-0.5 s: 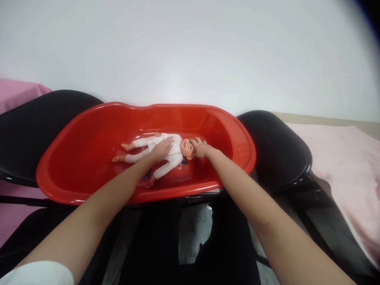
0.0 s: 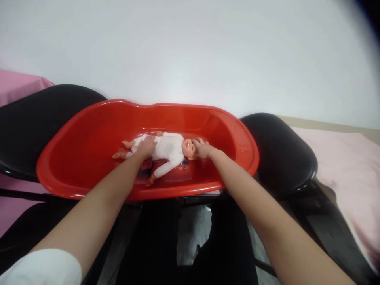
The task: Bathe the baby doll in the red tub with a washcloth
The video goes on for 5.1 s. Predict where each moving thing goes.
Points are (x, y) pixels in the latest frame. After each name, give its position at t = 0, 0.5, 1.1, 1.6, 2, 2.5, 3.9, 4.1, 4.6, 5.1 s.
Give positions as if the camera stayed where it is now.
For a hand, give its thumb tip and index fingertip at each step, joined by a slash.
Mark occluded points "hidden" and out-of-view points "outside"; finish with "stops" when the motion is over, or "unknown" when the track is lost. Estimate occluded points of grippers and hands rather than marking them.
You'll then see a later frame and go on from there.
white washcloth: (138, 144) (127, 146) (128, 145) (168, 134) (181, 146) (179, 147) hidden (181, 162) (166, 174) (160, 155)
left hand: (157, 141)/(156, 138) (143, 140)/(142, 140) (148, 139)/(144, 136) (171, 132)/(174, 133) (184, 148)/(181, 137) (181, 152)/(183, 144) unknown

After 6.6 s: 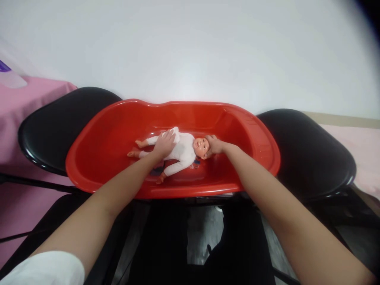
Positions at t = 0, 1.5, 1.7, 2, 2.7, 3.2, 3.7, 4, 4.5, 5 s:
white washcloth: (174, 135) hidden (160, 136) (147, 138) (136, 146) (133, 145) (140, 145) (141, 145) (150, 142) (175, 138)

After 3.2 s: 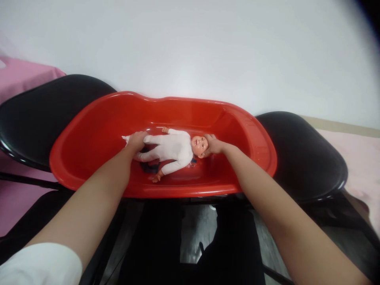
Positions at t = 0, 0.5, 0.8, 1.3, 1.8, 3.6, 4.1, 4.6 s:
white washcloth: (128, 140) (135, 141) (136, 140) (146, 138) (172, 135) (150, 133) (189, 151) (168, 134)
left hand: (150, 139)/(149, 139) (155, 142)/(155, 138) (158, 142)/(157, 136) (166, 136)/(169, 132) (179, 146)/(182, 139) (163, 135)/(161, 132) (189, 162)/(188, 160) (172, 141)/(168, 139)

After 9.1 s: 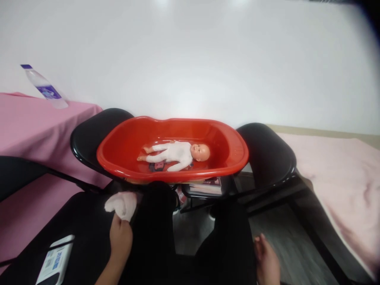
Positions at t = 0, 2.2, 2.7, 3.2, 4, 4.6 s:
white washcloth: (122, 204) (215, 232) (208, 233) (193, 232) (200, 226) (194, 218)
left hand: (128, 212)/(132, 205) (201, 231)/(204, 231) (195, 220)/(201, 225) (188, 214)/(186, 211) (172, 220)/(172, 217) (181, 216)/(182, 205)

